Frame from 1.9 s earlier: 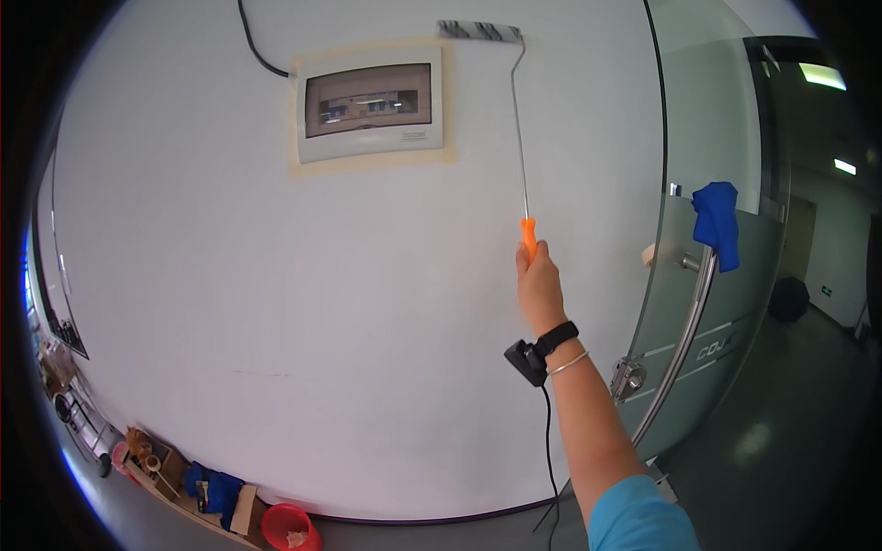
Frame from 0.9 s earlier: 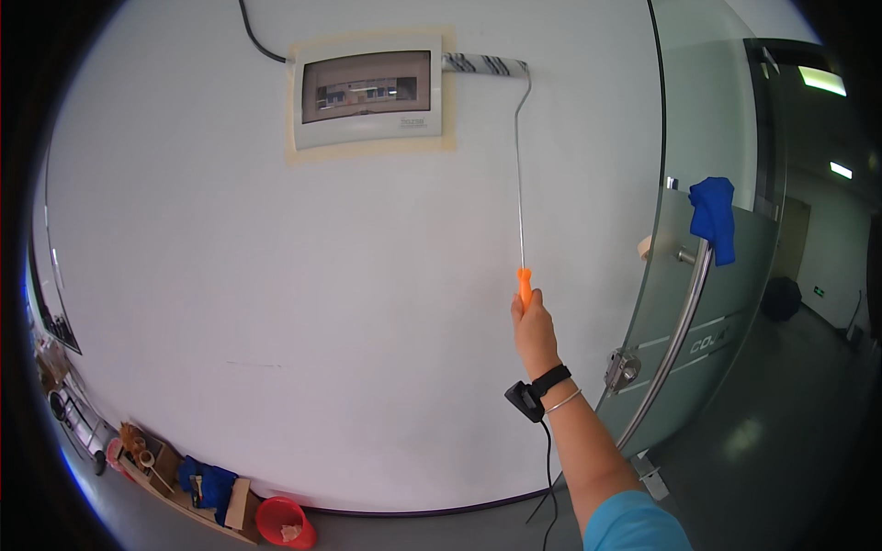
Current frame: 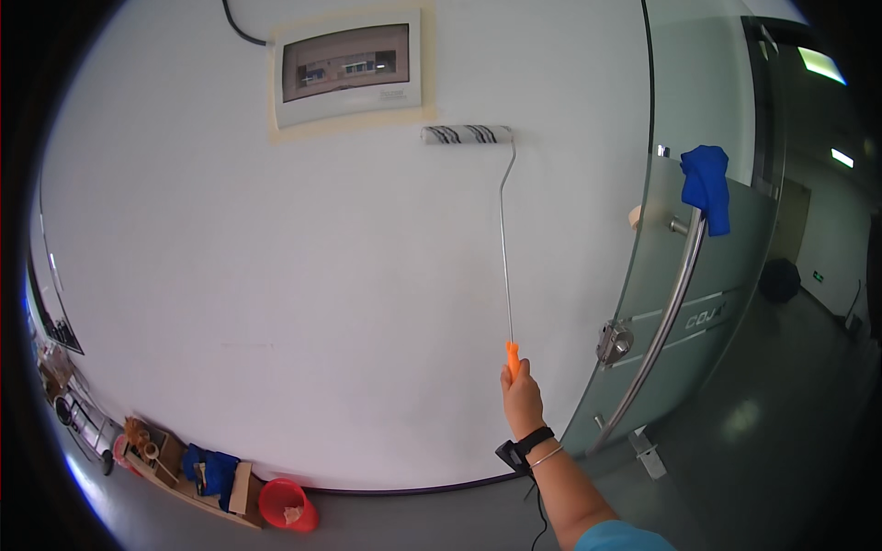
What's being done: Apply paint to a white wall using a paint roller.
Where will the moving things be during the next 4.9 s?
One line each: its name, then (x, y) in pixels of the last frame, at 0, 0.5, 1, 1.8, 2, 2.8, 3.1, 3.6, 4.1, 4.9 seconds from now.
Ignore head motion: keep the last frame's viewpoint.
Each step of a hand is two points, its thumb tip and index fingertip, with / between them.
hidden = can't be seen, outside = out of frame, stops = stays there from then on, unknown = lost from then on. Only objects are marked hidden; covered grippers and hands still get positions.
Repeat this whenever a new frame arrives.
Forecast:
paint roller with orange handle: (504, 248) (503, 308) (504, 374) (523, 394) (528, 358) (551, 137) (555, 59) outside (460, 76) (457, 75)
left hand: outside outside outside outside outside (352, 529)/(364, 540) (350, 536)/(363, 544) (333, 529)/(340, 540) (319, 513)/(326, 522) (338, 516)/(334, 508)
right hand: (504, 368)/(516, 372) (503, 421)/(514, 422) (507, 473)/(518, 474) (523, 483)/(530, 484) (525, 455)/(532, 455) (554, 251)/(562, 257) (558, 156)/(563, 167) (551, 55)/(559, 69) (485, 197)/(508, 160) (479, 200)/(500, 152)

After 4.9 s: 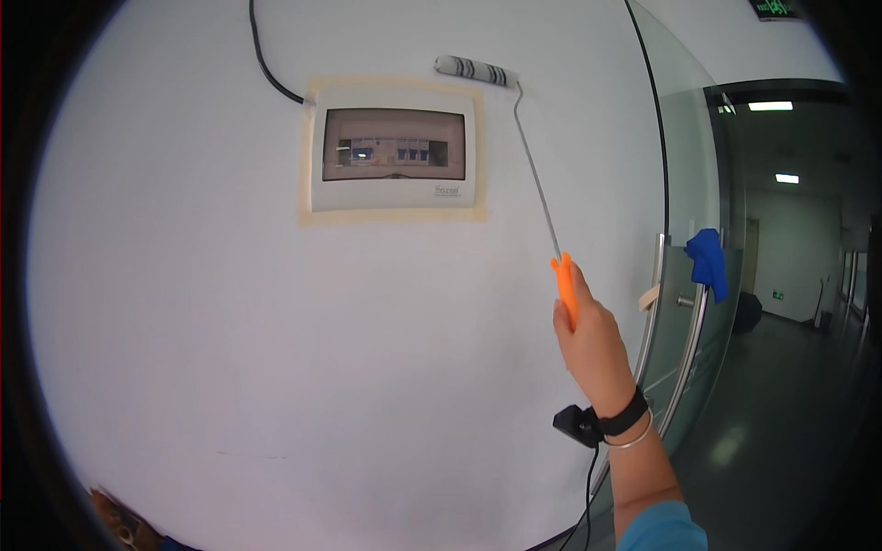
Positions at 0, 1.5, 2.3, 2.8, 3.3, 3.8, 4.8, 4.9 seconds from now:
paint roller with orange handle: (537, 183) (520, 37) (535, 179) (539, 216) (575, 212) (560, 183) (536, 33) (537, 32)
right hand: (560, 308)/(577, 262) (539, 107)/(542, 92) (545, 302)/(557, 274) (552, 347)/(566, 317) (584, 338)/(599, 309) (576, 303)/(588, 273) (549, 94)/(551, 83) (548, 91)/(549, 81)

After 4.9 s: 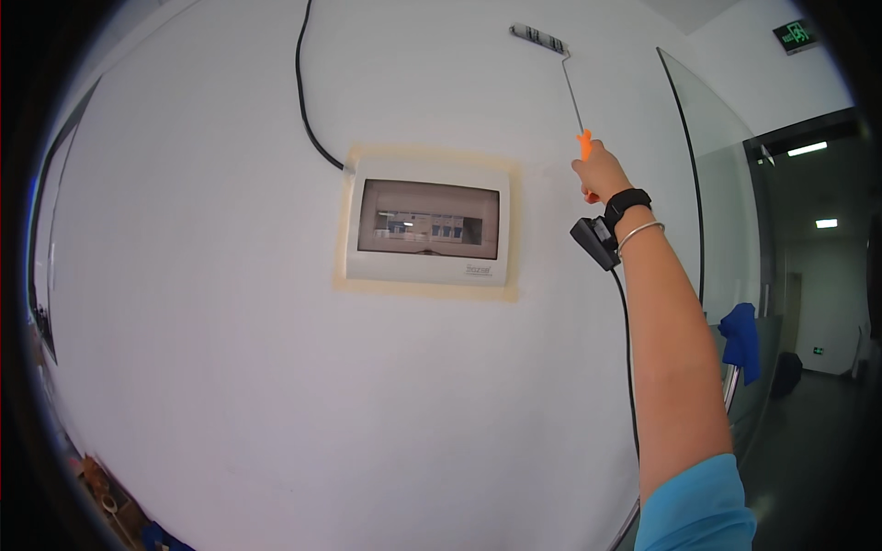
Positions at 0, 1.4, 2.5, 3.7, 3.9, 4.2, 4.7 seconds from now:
paint roller with orange handle: (575, 101) (550, 257) (569, 255) (529, 87) (538, 84) (535, 96) (554, 177)
right hand: (586, 165)/(588, 153) (567, 396)/(582, 370) (594, 385)/(606, 336) (549, 146)/(553, 145) (556, 142)/(556, 131) (564, 161)/(562, 149) (593, 286)/(595, 241)

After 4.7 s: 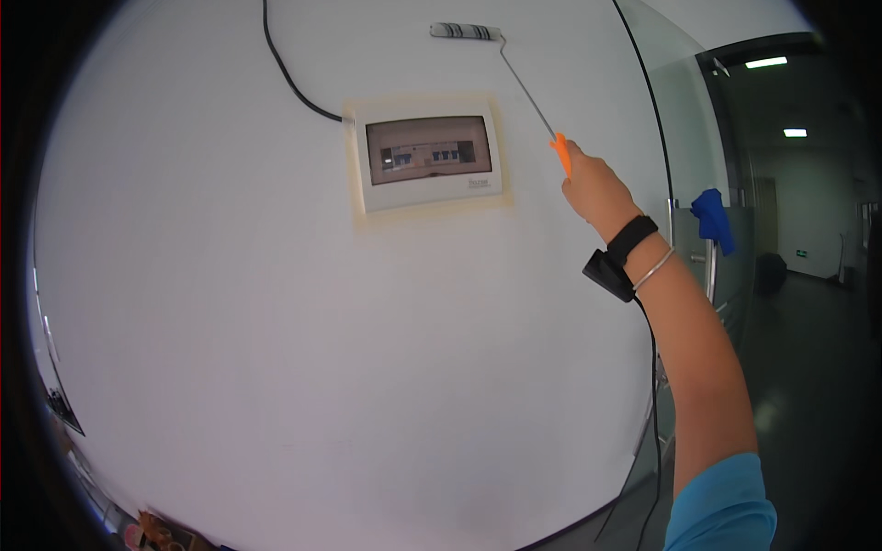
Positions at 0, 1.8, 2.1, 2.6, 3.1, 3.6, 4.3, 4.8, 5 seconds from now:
paint roller with orange handle: (531, 98) (480, 48) (474, 23) (479, 22) (500, 57) (524, 112) (534, 116) (472, 123) (456, 122)
right hand: (578, 179)/(572, 144) (526, 110)/(528, 94) (514, 69)/(514, 54) (524, 71)/(518, 51) (567, 127)/(559, 100) (612, 204)/(602, 166) (623, 198)/(625, 177) (578, 212)/(559, 170) (567, 206)/(549, 172)

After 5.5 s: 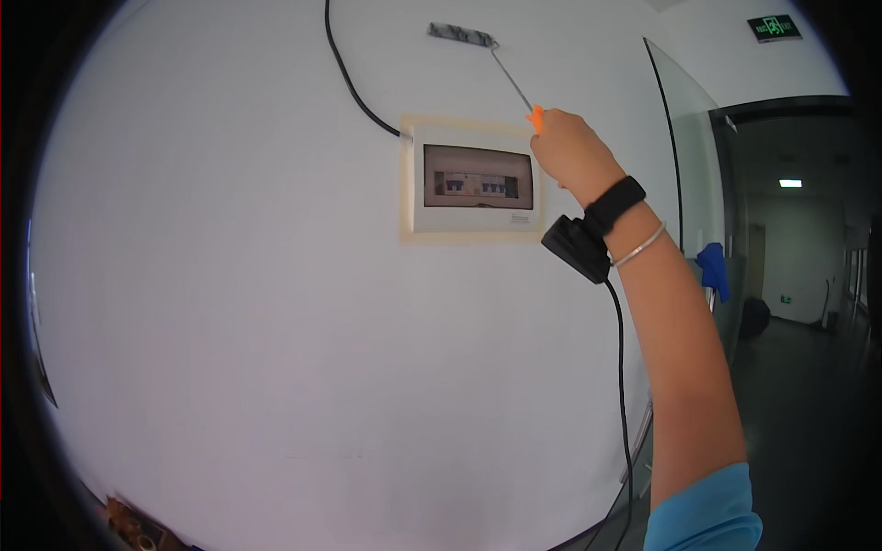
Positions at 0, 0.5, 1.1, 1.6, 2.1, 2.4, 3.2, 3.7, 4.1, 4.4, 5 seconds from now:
paint roller with orange handle: (513, 83) (504, 44) (520, 67) (548, 127) (583, 172) (589, 169) (498, 140) (467, 78) (470, 58) (477, 44) (490, 70)
right hand: (547, 136)/(549, 133) (521, 85)/(519, 76) (573, 129)/(566, 125) (634, 216)/(611, 175) (675, 251)/(652, 221) (662, 249)/(657, 236) (563, 225)/(561, 229) (523, 149)/(529, 147) (507, 113)/(511, 112) (505, 91)/(507, 89) (528, 135)/(523, 118)

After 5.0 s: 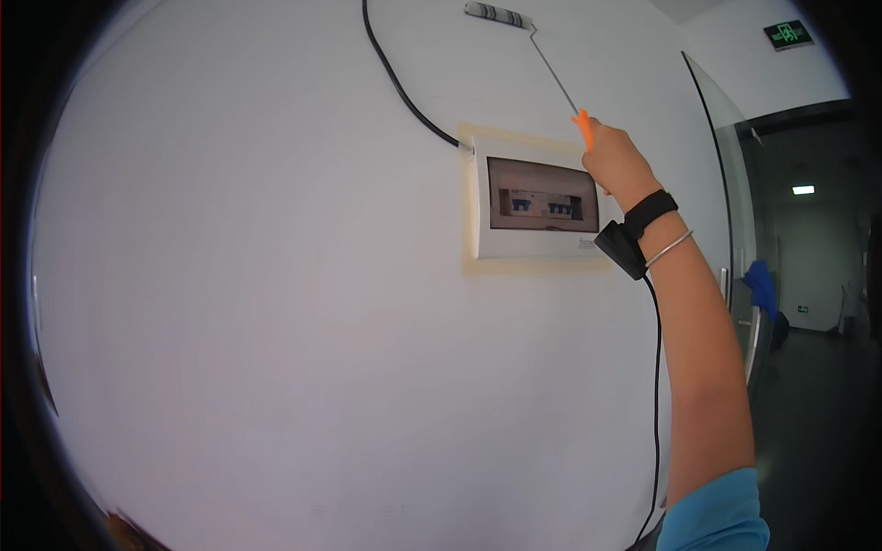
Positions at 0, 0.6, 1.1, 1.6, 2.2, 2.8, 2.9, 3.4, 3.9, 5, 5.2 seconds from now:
paint roller with orange handle: (555, 77) (605, 180) (649, 204) (615, 177) (557, 81) (523, 38) (522, 32) (504, 23) (497, 62) (550, 235) (533, 282)
right hand: (597, 152)/(589, 132) (674, 303)/(661, 250) (725, 323)/(717, 268) (694, 304)/(679, 251) (621, 169)/(624, 157) (554, 99)/(557, 101) (554, 85)/(553, 90) (536, 78)/(535, 76) (538, 136)/(541, 131) (611, 416)/(635, 347) (571, 455)/(603, 392)

